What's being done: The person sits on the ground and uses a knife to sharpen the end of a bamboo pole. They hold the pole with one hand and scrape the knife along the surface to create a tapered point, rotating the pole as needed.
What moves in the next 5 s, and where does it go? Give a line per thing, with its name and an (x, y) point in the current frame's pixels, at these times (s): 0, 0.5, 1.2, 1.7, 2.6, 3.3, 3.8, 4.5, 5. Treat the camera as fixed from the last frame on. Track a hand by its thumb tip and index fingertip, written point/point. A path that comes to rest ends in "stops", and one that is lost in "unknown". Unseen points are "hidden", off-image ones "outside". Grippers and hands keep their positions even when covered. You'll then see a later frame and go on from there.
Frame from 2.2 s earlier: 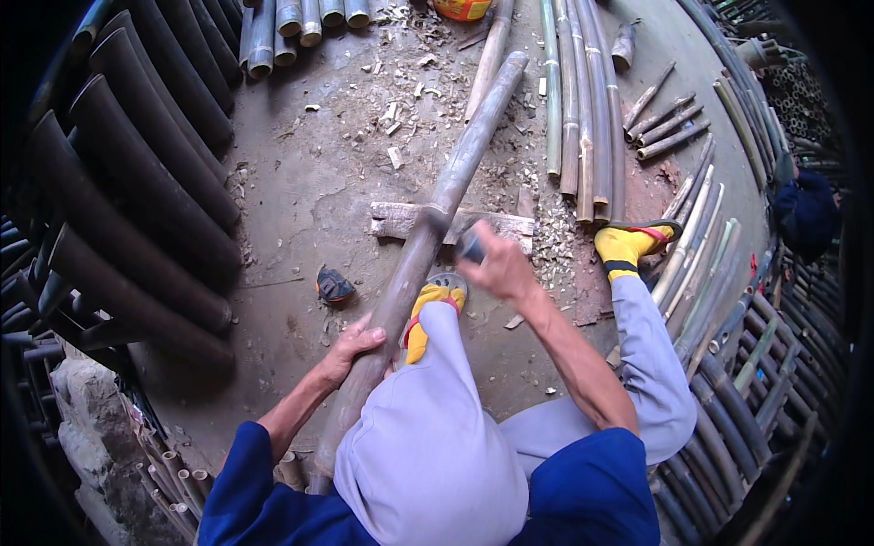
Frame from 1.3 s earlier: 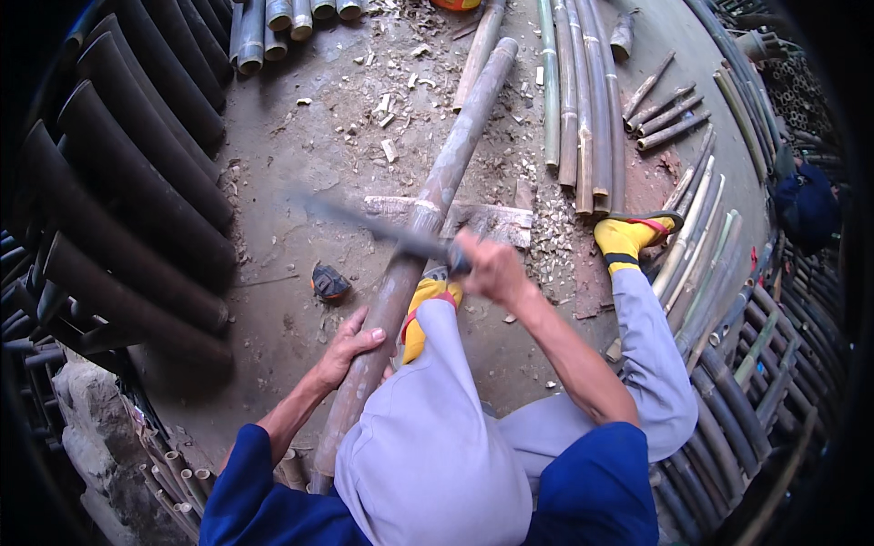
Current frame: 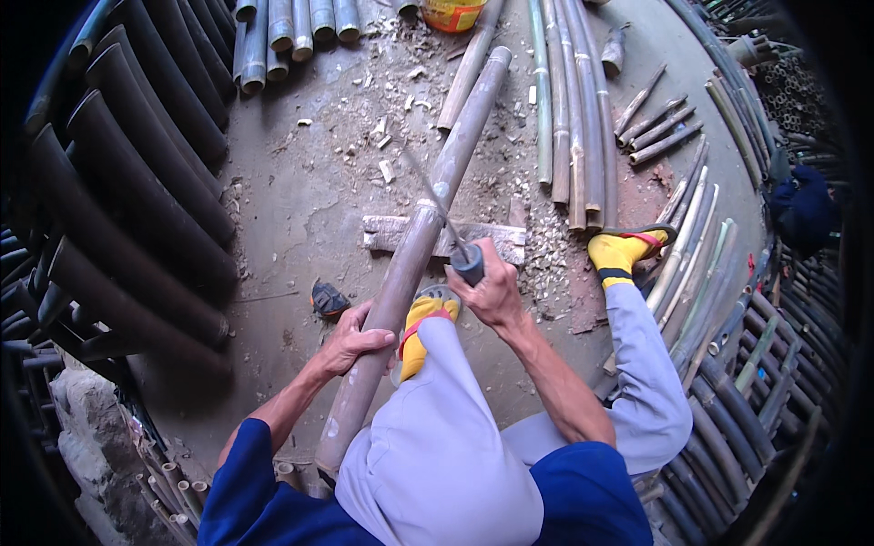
long knife with a dark handle: (444, 221) (579, 165) (422, 174) (436, 165) (527, 176) (469, 173) (460, 160) (488, 180) (532, 212)
thick brown bamboo pole: (410, 259) outside (230, 415) (240, 388) (282, 354) (325, 388) (300, 367) (282, 347) (262, 219)
left hand: (392, 334)/(396, 313) (353, 37)/outside (256, 443)/(126, 386) (272, 354)/(132, 338) (271, 377)/(141, 342) (363, 464)/(213, 420) (293, 403)/(165, 355) (266, 382)/(170, 335) unknown
right hand: (452, 264)/(472, 251) (527, 244)/(549, 228) (438, 263)/(471, 237) (453, 249)/(482, 231) (494, 265)/(518, 235) (485, 242)/(508, 231) (453, 262)/(480, 239) (474, 253)/(483, 248) (502, 279)/(511, 274)

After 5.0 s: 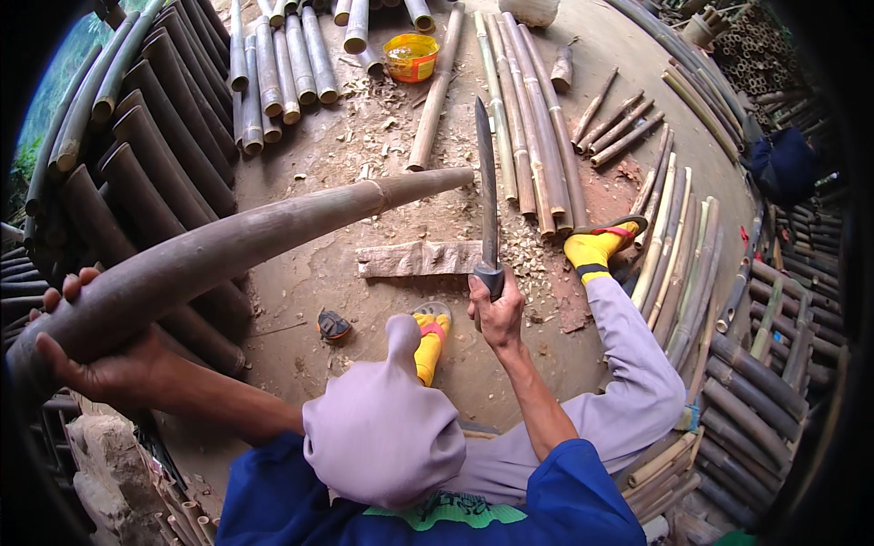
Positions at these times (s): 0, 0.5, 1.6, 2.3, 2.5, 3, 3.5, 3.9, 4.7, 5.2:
long knife with a dark handle: (489, 218) (523, 217) (474, 291) (430, 316) (449, 302) (440, 278) (450, 269) (458, 257) (466, 279) (460, 278)
thick brown bamboo pole: (273, 228) (297, 112) (385, 357) (406, 373) (410, 366) (389, 352) (376, 347) (387, 339) (381, 344) (380, 343)
right hand: (471, 278)/(482, 275) (497, 274)/(503, 272) (466, 319)/(482, 304) (463, 368)/(477, 349) (465, 350)/(483, 335) (460, 329)/(475, 313) (459, 315)/(475, 300) (464, 303)/(480, 293) stops

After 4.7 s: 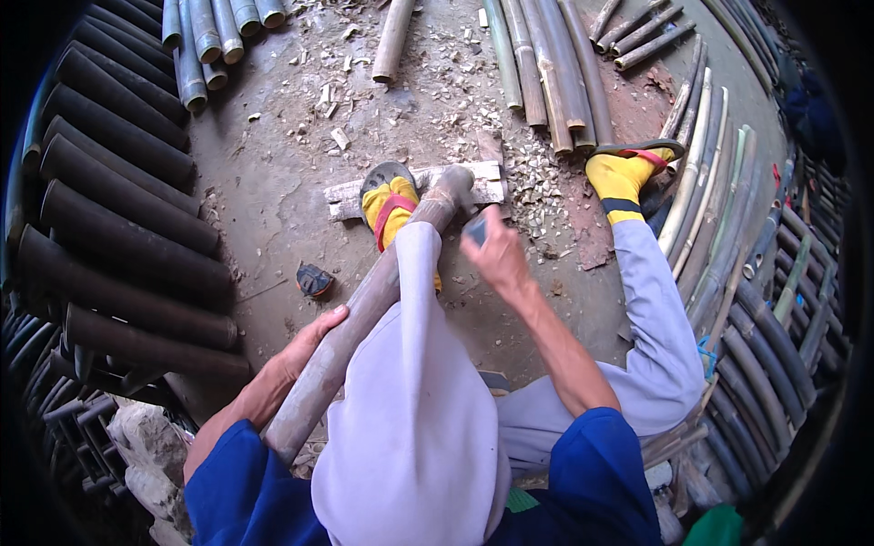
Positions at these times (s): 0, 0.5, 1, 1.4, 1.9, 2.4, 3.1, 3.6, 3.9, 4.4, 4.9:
long knife with a dark handle: (464, 213) (455, 213) (449, 218) (455, 217) (460, 208) (479, 209) (463, 187) (450, 215) (443, 181) (461, 213) (377, 233)
left hand: (344, 302)/(364, 323) (341, 304)/(367, 328) (341, 307)/(366, 326) (346, 296)/(369, 316) (347, 300)/(369, 321) (350, 288)/(371, 309) (353, 286)/(370, 306) (343, 301)/(362, 317) (342, 293)/(362, 311) (351, 293)/(378, 314) (341, 293)/(369, 310)
right hand: (461, 235)/(481, 225) (459, 239)/(478, 229) (454, 250)/(471, 239) (460, 243)/(476, 234) (461, 236)/(477, 227) (471, 228)/(489, 220) (471, 230)/(490, 222) (457, 242)/(474, 230) (461, 234)/(478, 227) (469, 240)/(484, 236) (437, 277)/(454, 261)

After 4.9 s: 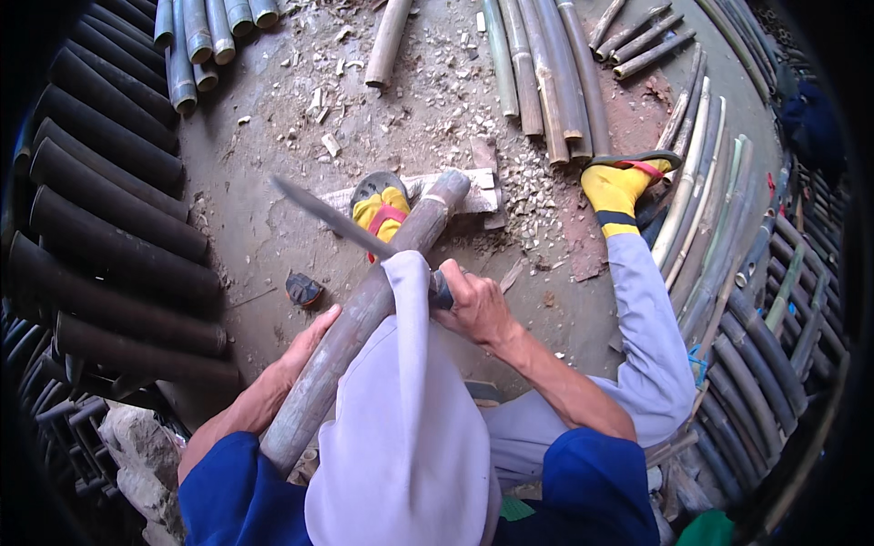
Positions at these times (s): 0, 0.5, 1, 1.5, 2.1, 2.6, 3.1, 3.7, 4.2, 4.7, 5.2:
long knife with a dark handle: (371, 243) (481, 226) (493, 219) (498, 214) (552, 146) (570, 199) (584, 258) (260, 176) (278, 171) (618, 203) (284, 173)
thick brown bamboo pole: (358, 317) (369, 315) (369, 316) (369, 312) (87, 332) hidden (179, 260) (185, 252) (199, 221) (205, 218) (205, 190)
left hand: (333, 304)/(360, 320) (349, 293)/(367, 310) stops
right hand: (432, 290)/(450, 275) (483, 248)/(495, 242) (488, 237)/(502, 231) (484, 229)/(501, 223) (517, 203)/(540, 179) (531, 268)/(562, 234) (487, 409)/(555, 368) (367, 363)/(403, 281) (370, 416)/(417, 331) (389, 409)/(449, 371) (366, 353)/(410, 301)

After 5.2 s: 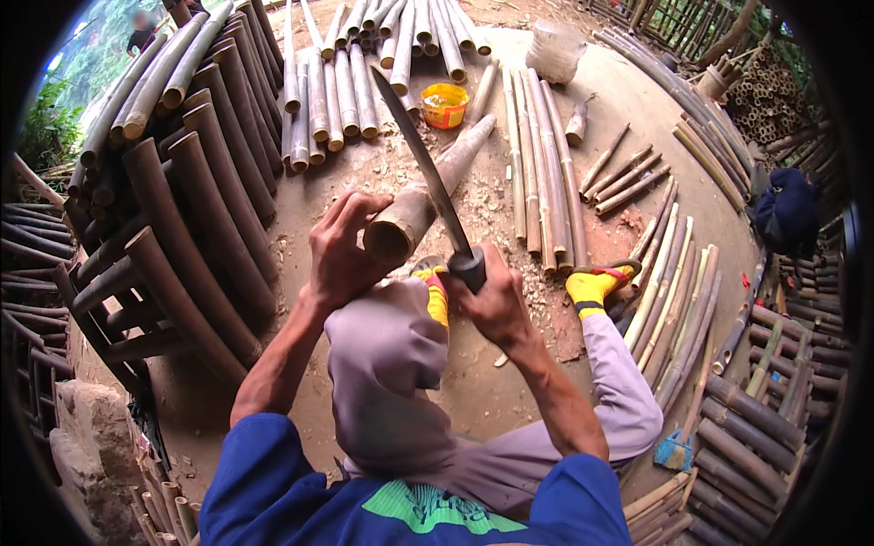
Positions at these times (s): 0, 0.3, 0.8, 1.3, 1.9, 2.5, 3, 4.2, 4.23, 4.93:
long knife with a dark handle: (440, 194) (438, 196) (498, 170) (442, 198) (448, 199) (441, 199) (471, 181) (493, 201) (504, 197) (535, 321)
thick brown bamboo pole: (440, 177) (440, 177) (439, 179) (449, 171) (451, 172) (438, 175) (434, 178) (453, 173) (456, 172) (496, 246)
left hand: (405, 236)/(390, 200) (404, 236)/(382, 202) (406, 233)/(393, 197) (406, 239)/(404, 204) (409, 243)/(409, 205) (407, 235)/(391, 204) (404, 234)/(380, 206) (418, 241)/(413, 205) (423, 246)/(419, 209) (507, 248)/(507, 254)
right hand: (444, 280)/(468, 259) (447, 273)/(469, 255) (456, 281)/(485, 261) (458, 272)/(480, 260) (458, 273)/(480, 257) (442, 274)/(467, 252) (444, 282)/(471, 265) (461, 278)/(471, 273) (468, 272)/(474, 264) (491, 374)/(510, 357)

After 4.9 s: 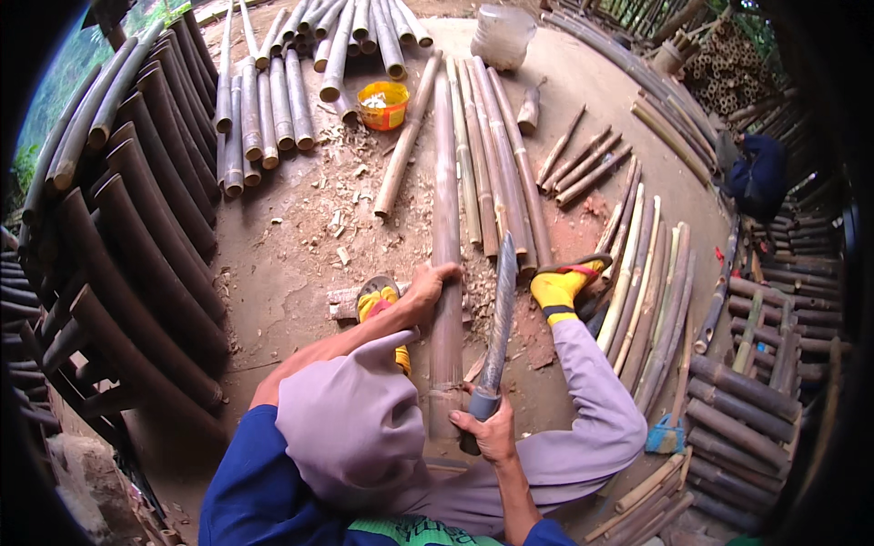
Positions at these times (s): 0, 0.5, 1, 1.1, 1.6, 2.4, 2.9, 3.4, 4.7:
long knife with a dark handle: (498, 341) (480, 307) (460, 263) (442, 268) (449, 265) (481, 304) (473, 328) (445, 317) (441, 330)
thick brown bamboo pole: (447, 259) (342, 217) (321, 326) (317, 326) (320, 328) (339, 264) (422, 234) (423, 137) (423, 137)
grey-brown bamboo pole: hidden (636, 277) (636, 277) (636, 277) (636, 277) (636, 277) (636, 277) (636, 277) (629, 308)
left hand: (459, 261)/(461, 267) (342, 161)/(331, 148) (355, 272)/(316, 235) (357, 273)/(318, 237) (357, 273)/(316, 239) (414, 258)/(395, 230) (430, 220)/(419, 220) (385, 238)/(378, 229) (341, 285)/(334, 279)
right hand: (455, 406)/(475, 382) (456, 364)/(478, 351) (437, 321)/(458, 308) (432, 320)/(451, 311) (433, 324)/(453, 312) (444, 352)/(462, 348) (447, 371)/(462, 368) (448, 361)/(465, 349) (583, 401)/(585, 402)

